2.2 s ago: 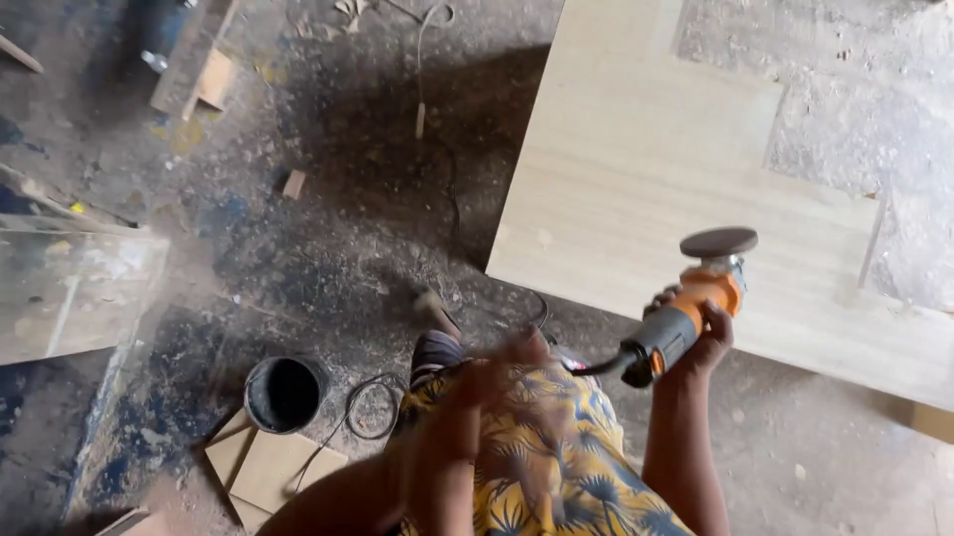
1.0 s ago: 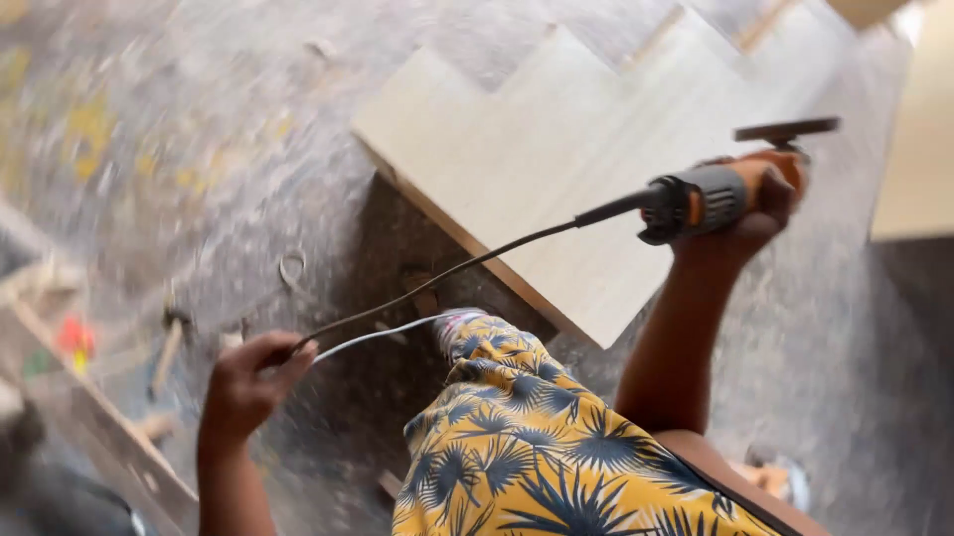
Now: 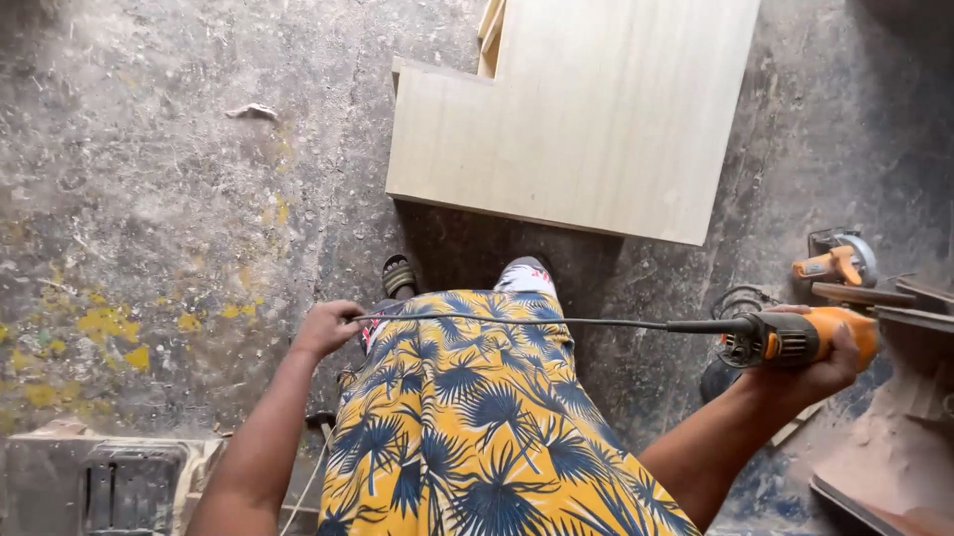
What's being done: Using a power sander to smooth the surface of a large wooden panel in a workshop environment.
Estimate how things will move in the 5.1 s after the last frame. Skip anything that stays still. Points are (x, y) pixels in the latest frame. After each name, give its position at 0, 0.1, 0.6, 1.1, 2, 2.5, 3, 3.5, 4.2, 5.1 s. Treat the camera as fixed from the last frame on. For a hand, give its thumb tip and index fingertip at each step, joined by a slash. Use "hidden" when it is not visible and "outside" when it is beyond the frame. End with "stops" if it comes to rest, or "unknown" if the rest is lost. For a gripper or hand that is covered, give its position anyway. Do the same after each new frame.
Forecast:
orange angle grinder with sanding disc: (812, 337) (822, 333) (702, 248) (629, 260) (448, 32) (400, 37) (375, 19) (343, 0) (395, 15) (398, 37)
gray power cord: (507, 320) (507, 317) (424, 315) (406, 288) (445, 228) (421, 185) (444, 155) (447, 121) (416, 169) (437, 172)
left hand: (369, 324)/(370, 324) (355, 323)/(357, 321) (290, 345)/(284, 343) (289, 328)/(284, 326) (373, 307)/(374, 316) (379, 246)/(383, 254) (394, 220)/(397, 225) (394, 214)/(398, 217) (393, 237)/(397, 245) (389, 227)/(392, 232)
right hand: (840, 329)/(845, 309) (848, 327)/(861, 297) (690, 304)/(669, 276) (638, 263)/(616, 251) (448, 58)/(460, 19) (409, 68)/(409, 15) (408, 33)/outside outside (407, 44)/outside (403, 61)/(404, 10)

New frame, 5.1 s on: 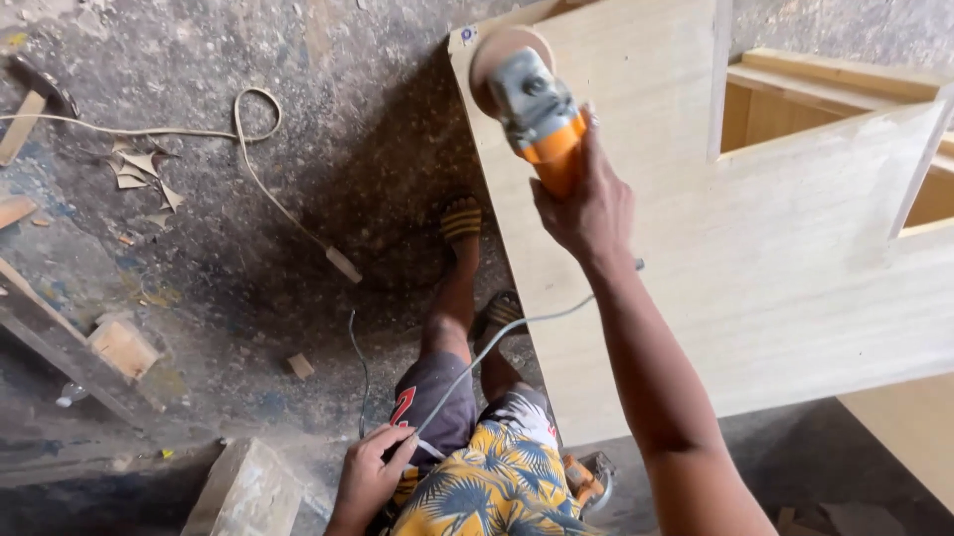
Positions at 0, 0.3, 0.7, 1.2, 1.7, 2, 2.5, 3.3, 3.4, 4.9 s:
orange angle grinder with sanding disc: (550, 143) (509, 122) (611, 107) (696, 67) (638, 103) (718, 82) (540, 134) (651, 126) (683, 120) (671, 167)
gray power cord: (501, 332) (481, 316) (516, 315) (523, 306) (530, 318) (536, 314) (496, 329) (547, 336) (548, 339) (540, 358)
left hand: (412, 440)/(414, 435) (404, 433)/(405, 426) (410, 424)/(412, 418) (420, 421)/(421, 415) (426, 423)/(428, 417) (436, 429)/(437, 423) (437, 450)/(438, 441) (445, 447)/(447, 441) (445, 447)/(447, 440) (462, 467)/(462, 459)
right hand: (536, 182)/(591, 108) (510, 168)/(548, 95) (592, 153)/(661, 80) (660, 109)/(745, 51) (612, 149)/(689, 80) (688, 114)/(775, 60) (533, 174)/(581, 107) (625, 165)/(700, 97) (653, 160)/(740, 102) (641, 199)/(723, 156)

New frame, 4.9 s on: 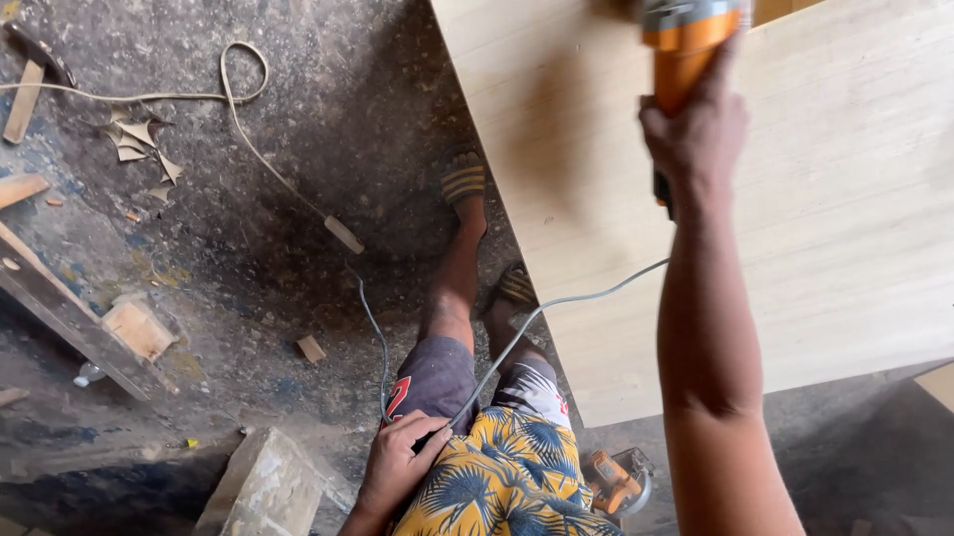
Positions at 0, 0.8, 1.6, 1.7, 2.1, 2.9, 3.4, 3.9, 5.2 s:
orange angle grinder with sanding disc: (684, 52) (720, 125) (532, 184) (559, 201) (708, 198) (585, 237) (755, 237) (564, 268) (637, 313)
gray power cord: (540, 308) (563, 338) (541, 368) (553, 371) (580, 384) (554, 386) (588, 410) (557, 423) (583, 452)
left hand: (448, 431)/(450, 424) (447, 439)/(451, 433) (472, 488)/(473, 481) (467, 487)/(469, 479) (473, 475)/(476, 470) (474, 497)/(476, 490) (490, 503)/(490, 496) (507, 531)/(506, 523) outside/(504, 530)
right hand: (651, 102)/(750, 23) (684, 163)/(781, 103) (546, 220)/(562, 151) (572, 232)/(586, 168) (678, 227)/(759, 172) (588, 273)/(617, 217) (733, 256)/(795, 228) (572, 292)/(595, 247) (631, 342)/(671, 300)

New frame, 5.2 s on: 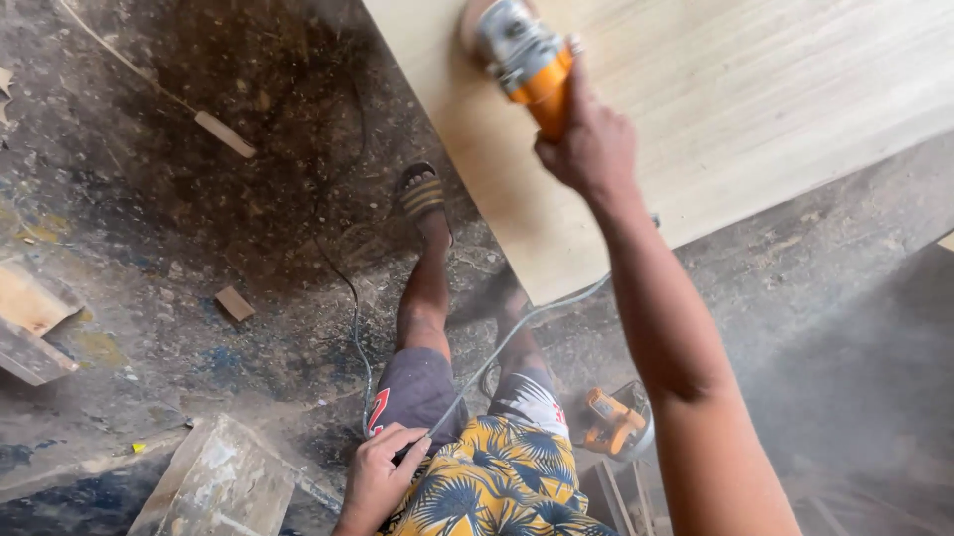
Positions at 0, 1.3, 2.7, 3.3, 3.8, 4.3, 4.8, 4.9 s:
orange angle grinder with sanding disc: (543, 83) (633, 127) (718, 167) (533, 234) (676, 223) (636, 240) (626, 264) (651, 257)
gray power cord: (522, 322) (575, 365) (602, 388) (547, 399) (610, 404) (592, 412) (596, 420) (599, 422)
left hand: (425, 440)/(428, 434) (496, 478)/(498, 471) (519, 499)/(520, 490) (521, 512)/(519, 501) (531, 508)/(531, 498) (532, 514)/(529, 504) (529, 524)/(529, 515) (529, 524)/(530, 514)
right hand: (547, 140)/(580, 43) (625, 173)/(675, 96) (700, 183)/(737, 162) (553, 262)/(562, 209) (673, 257)/(715, 200) (633, 273)/(673, 221) (629, 290)/(658, 243) (652, 285)/(686, 236)

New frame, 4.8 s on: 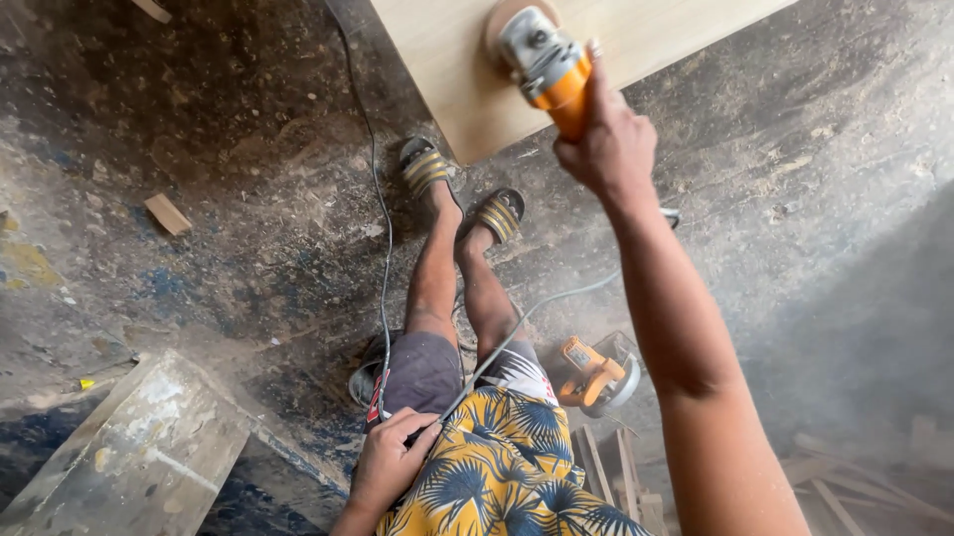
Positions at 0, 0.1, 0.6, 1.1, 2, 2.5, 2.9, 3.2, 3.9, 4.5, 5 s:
orange angle grinder with sanding disc: (562, 89) (593, 75) (490, 78) (512, 131) (588, 166) (893, 22) outside outside outside outside outside
gray power cord: (531, 311) (535, 313) (484, 311) (508, 321) (548, 324) (506, 206) (476, 85) (502, 45) outside outside outside
left hand: (436, 426)/(441, 419) (436, 425)/(442, 417) (430, 429)/(433, 420) (438, 426)/(442, 424) (445, 425)/(447, 418) (332, 252)/(336, 246) (308, 220)/(318, 214) (355, 219)/(390, 216) (346, 37)/(359, 52) outside outside
right hand: (571, 135)/(598, 46) (597, 123)/(634, 30) (503, 132)/(523, 37) (519, 170)/(545, 93) (588, 204)/(629, 132) (820, 67)/outside outside outside outside outside outside

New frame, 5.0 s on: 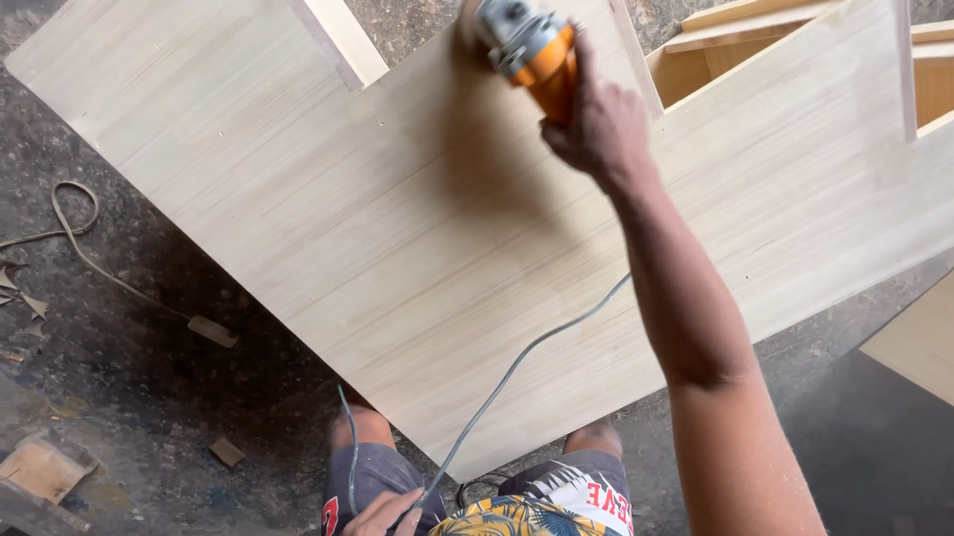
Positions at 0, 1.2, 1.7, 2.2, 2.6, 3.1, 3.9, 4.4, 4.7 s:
orange angle grinder with sanding disc: (547, 69) (620, 27) (463, 113) (548, 102) (535, 85) (532, 120) (574, 164) (584, 173) (476, 248)
gray power cord: (523, 353) (534, 334) (479, 358) (532, 364) (509, 363) (498, 376) (545, 386) (539, 406) (494, 411)
left hand: (419, 505)/(428, 490) (433, 496)/(441, 470) (428, 506)/(437, 483) (442, 517)/(450, 493) (439, 517)/(445, 492) (433, 527)/(440, 508) (448, 529)/(456, 506) outside/(461, 521) outside/(441, 528)
right hand: (551, 121)/(578, 21) (607, 32)/(631, 30) (476, 164)/(490, 69) (552, 155)/(582, 64) (534, 132)/(569, 57) (535, 170)/(569, 85) (575, 210)/(607, 129) (578, 221)/(620, 148) (494, 283)/(497, 217)

